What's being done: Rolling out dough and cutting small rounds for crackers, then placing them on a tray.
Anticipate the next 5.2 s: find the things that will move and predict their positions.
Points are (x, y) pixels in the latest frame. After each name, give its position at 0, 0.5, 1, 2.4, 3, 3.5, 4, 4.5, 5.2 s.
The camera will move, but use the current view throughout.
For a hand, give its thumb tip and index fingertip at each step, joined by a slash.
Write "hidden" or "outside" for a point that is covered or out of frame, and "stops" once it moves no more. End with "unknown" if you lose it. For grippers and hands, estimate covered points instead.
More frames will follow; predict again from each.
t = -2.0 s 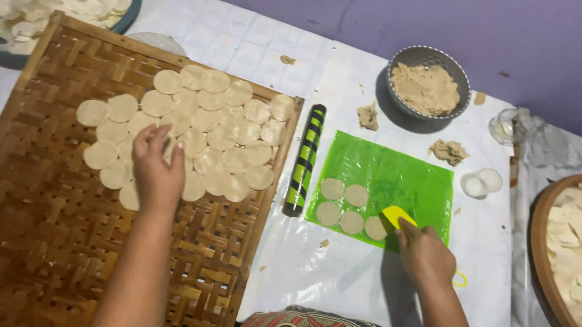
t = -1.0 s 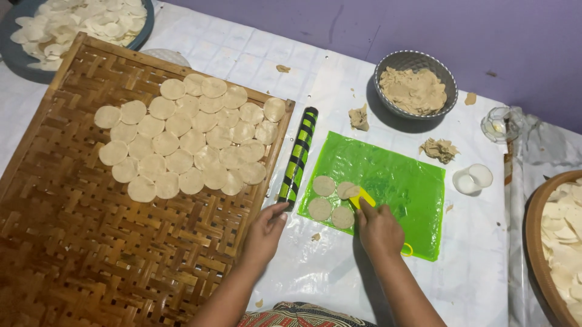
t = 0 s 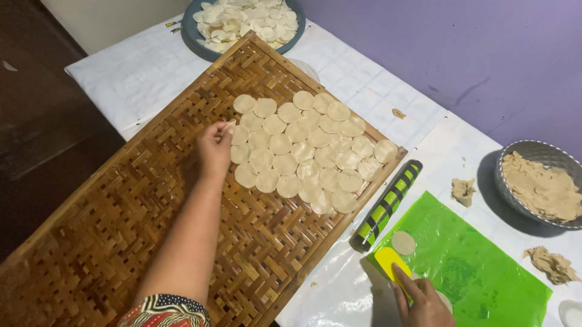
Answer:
yellow spatula: (404, 280) (405, 277) outside outside (399, 285) (395, 276) (437, 291) (426, 277) (401, 279)
flat dough round: (229, 128) (231, 112) (228, 119) stops
flat dough round: (444, 302) (444, 302) (444, 302) (383, 294) (230, 151) (213, 128) (212, 134) stops
flat dough round: (403, 243) (403, 243) (403, 243) (403, 243) (403, 243) (403, 243) (403, 243) (403, 243) (360, 246)
left hand: (230, 131)/(230, 125) (223, 108)/(227, 108) (288, 153)/(288, 137) (378, 283)/(380, 283) (230, 153)/(231, 147) (203, 121)/(209, 121) (253, 152)/(244, 134) (337, 230)/(335, 207) (352, 235)/(361, 242)
right hand: (397, 286)/(398, 269) (398, 286)/(398, 269) outside outside/(407, 318) (392, 293)/(391, 276) (389, 285)/(388, 269) (424, 292)/(428, 279) (414, 279)/(413, 271) (386, 288)/(386, 266)

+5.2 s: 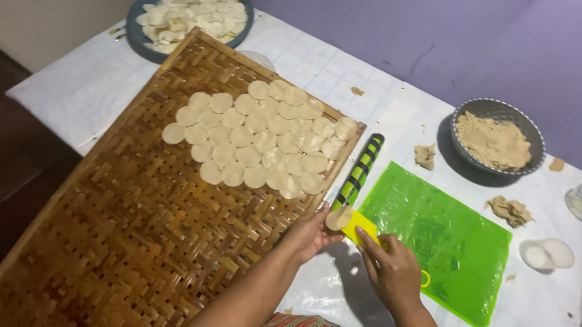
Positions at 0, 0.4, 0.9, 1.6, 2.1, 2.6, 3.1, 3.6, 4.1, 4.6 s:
yellow spatula: (375, 239) (362, 235) (363, 232) (437, 277) (421, 283) (396, 275) (376, 243) (373, 239) (378, 229) (403, 249)
flat dough round: (339, 219) (248, 174) (192, 143) (184, 143) stops
flat dough round: (389, 246) (389, 246) (389, 246) (389, 246) (389, 246) (356, 248) (205, 152) (178, 114) (164, 109) (178, 108)
left hand: (326, 207)/(337, 212) (254, 179)/(255, 173) (184, 143)/(185, 144) (215, 151)/(200, 138) (327, 226)/(329, 207) (348, 237)/(356, 242) (210, 156)/(210, 149) (168, 108)/(171, 109) (151, 106)/(150, 99) (238, 148)/(234, 133)
right hand: (362, 250)/(360, 230) (356, 245)/(353, 229) (360, 242)/(359, 228) (426, 284)/(430, 271) (406, 286)/(409, 276) (380, 284)/(377, 263) (372, 256)/(372, 239) (371, 254)/(370, 238) (375, 243)/(376, 227) (393, 257)/(396, 250)

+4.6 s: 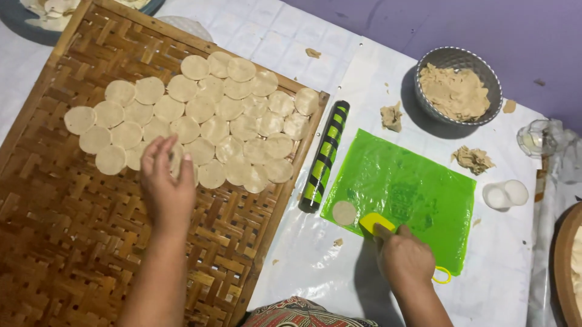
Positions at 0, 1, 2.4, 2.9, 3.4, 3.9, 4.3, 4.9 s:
yellow spatula: (391, 233) (362, 241) (461, 243) (493, 254) (493, 254) (493, 254) (496, 273) (522, 310)
green and black striped rolling pin: (325, 156) (325, 156) (325, 156) (325, 156) (334, 148) (343, 152) (386, 175) (432, 226)
flat dough round: (344, 213) (321, 212) hidden hidden hidden hidden hidden hidden
larger piece of dough: (473, 159) (473, 159) (473, 159) (469, 163) (399, 109) (431, 172) (455, 188) (450, 185)
left hand: (187, 158)/(177, 140) (312, 218)/(313, 219) (141, 107)/(126, 83) (350, 221)/(355, 200) (335, 193)/(323, 166) (346, 193)/(329, 169) (375, 217)/(370, 184) (418, 230)/(441, 211)
right hand: (380, 239)/(382, 229) (354, 250)/(348, 233) (448, 247)/(469, 240) (478, 169)/(505, 148) (398, 125)/(402, 103) (417, 192)/(430, 167) (491, 280)/(496, 262) (445, 191)/(463, 158)

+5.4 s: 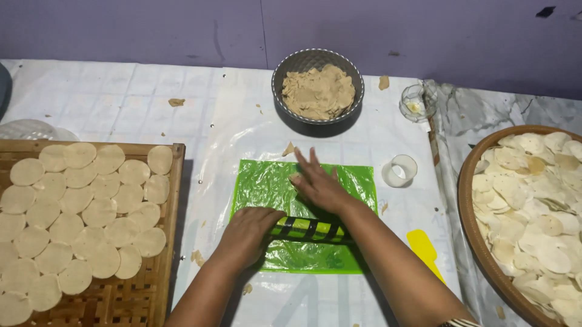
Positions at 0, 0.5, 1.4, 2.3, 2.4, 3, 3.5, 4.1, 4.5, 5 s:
green and black striped rolling pin: (298, 229) (294, 186) (302, 188) (297, 232) (296, 240) (297, 200) (293, 206) (301, 224) (292, 259) (290, 291)
larger piece of dough: (299, 183) (304, 202) stops
left hand: (270, 237)/(284, 214) (276, 180)/(275, 166) (278, 175)/(274, 164) (271, 238)/(266, 214) (264, 250)/(265, 227) (273, 174)/(268, 158) (266, 187)/(265, 170) (275, 187)/(267, 163) (271, 254)/(266, 229) (260, 306)/(256, 289)
right hand: (291, 175)/(295, 148) (321, 170)/(322, 164) (323, 176)/(336, 166) (318, 235)/(329, 207) (323, 254)/(328, 225) (313, 175)/(323, 159) (308, 189)/(319, 172) (323, 184)/(332, 169) (313, 253)/(327, 227) (327, 312)/(324, 287)

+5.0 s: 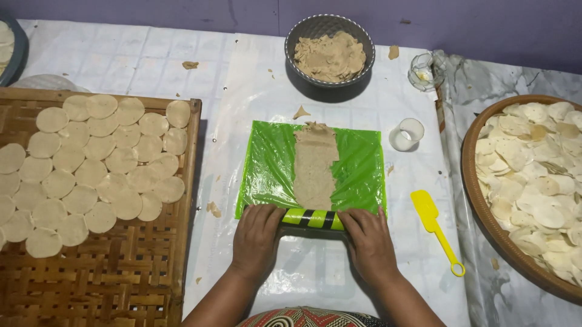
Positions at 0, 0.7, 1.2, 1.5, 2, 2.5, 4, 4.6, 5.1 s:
green and black striped rolling pin: (309, 219) (310, 166) (343, 143) (348, 164) (312, 191) (311, 171) (314, 163) (315, 186) (311, 220)
left hand: (284, 226)/(281, 209) (296, 137)/(280, 114) (324, 211)/(319, 207) (293, 170)/(299, 153) (289, 181)/(282, 163) (294, 147)/(284, 133) (293, 153)/(289, 138) (292, 152)/(284, 136) (288, 223)/(280, 196)
right hand: (343, 235)/(341, 212) (323, 154)/(331, 148) (355, 178)/(368, 159) (363, 197)/(377, 172) (321, 199)/(336, 170) (323, 153)/(333, 138) (329, 157)/(340, 142) (332, 153)/(339, 141) (331, 228)/(341, 197)

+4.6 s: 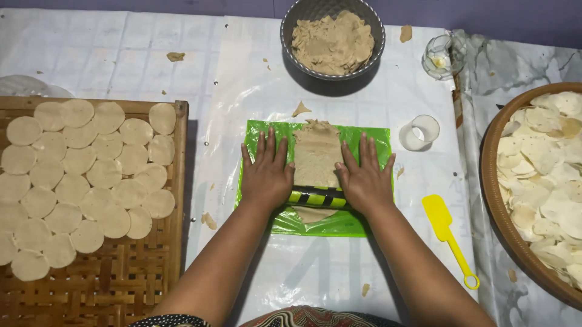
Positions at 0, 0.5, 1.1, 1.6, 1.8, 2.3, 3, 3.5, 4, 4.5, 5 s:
yellow spatula: (449, 237) (449, 237) (449, 237) (449, 237) (449, 237) (449, 237) (449, 237) (449, 237) (449, 237) (446, 211) (342, 114)
green and black striped rolling pin: (317, 197) (313, 237) (317, 179) (313, 146) (314, 143) (312, 108) (319, 147) (317, 108) (318, 146) (321, 161) (316, 161)
left hand: (292, 161)/(284, 140) (287, 242)/(279, 211) (295, 173)/(286, 152) (280, 104)/(273, 88) (284, 138)/(275, 119) (281, 68)/(270, 53) (293, 141)/(286, 124) (293, 66)/(282, 51) (289, 146)/(282, 123) (290, 145)/(286, 147) (290, 130)/(291, 125)
right hand: (337, 161)/(345, 144) (334, 245)/(346, 211) (329, 184)/(352, 159) (336, 122)/(346, 105) (328, 151)/(349, 130) (335, 63)/(348, 77) (337, 157)/(346, 134) (339, 74)/(357, 63) (334, 161)/(351, 135) (441, 213)/(448, 193) (326, 110)/(328, 110)

